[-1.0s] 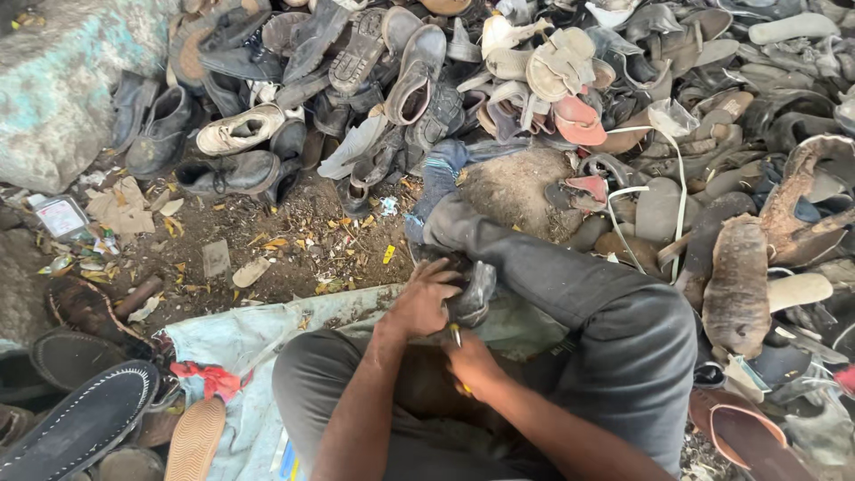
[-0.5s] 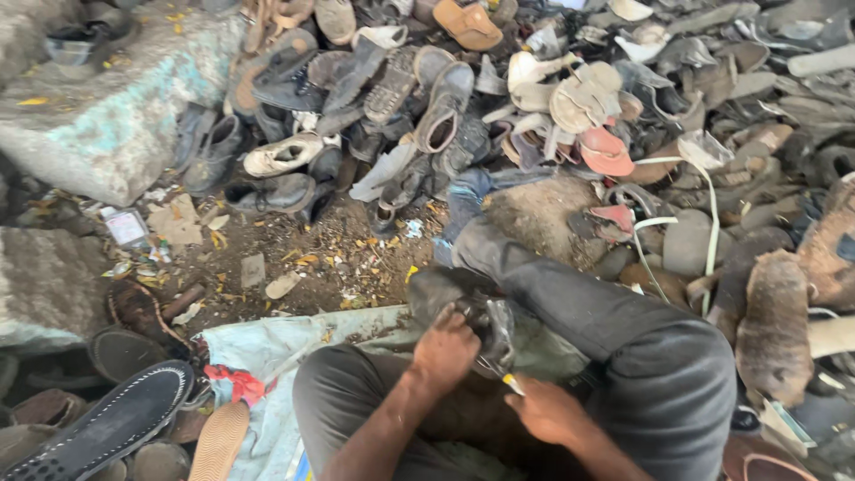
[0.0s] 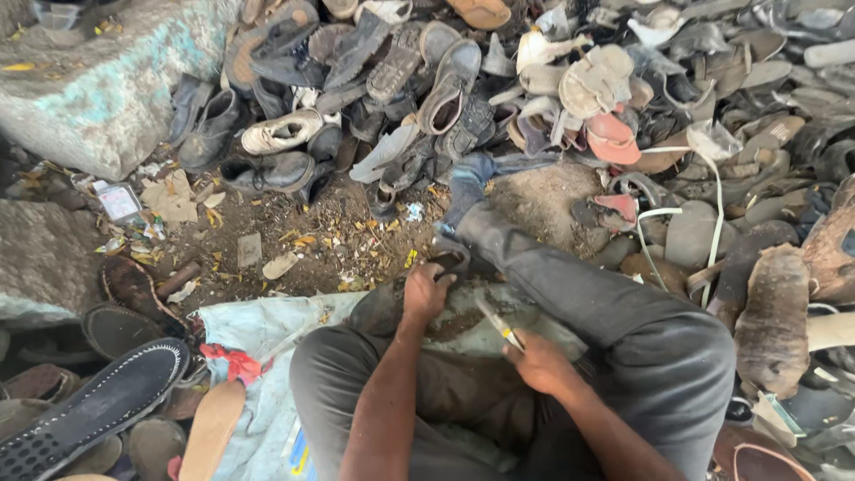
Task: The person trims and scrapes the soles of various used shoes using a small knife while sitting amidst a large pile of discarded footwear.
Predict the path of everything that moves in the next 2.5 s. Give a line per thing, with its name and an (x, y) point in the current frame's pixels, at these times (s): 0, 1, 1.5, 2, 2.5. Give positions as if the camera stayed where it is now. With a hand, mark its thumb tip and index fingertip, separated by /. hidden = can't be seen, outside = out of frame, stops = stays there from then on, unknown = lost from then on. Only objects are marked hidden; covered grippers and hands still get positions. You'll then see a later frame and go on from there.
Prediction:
small yellow-handled knife: (502, 327) (461, 336) (447, 334) (443, 334) (447, 324)
left hand: (453, 275)/(442, 272) (449, 281)/(438, 282) (443, 278)/(434, 280) (429, 252)/(422, 263) (437, 289)/(418, 263)
right hand: (505, 345)/(514, 341) (459, 341)/(460, 339) (455, 350)/(451, 346) (445, 346)/(444, 335) (448, 334)/(448, 325)

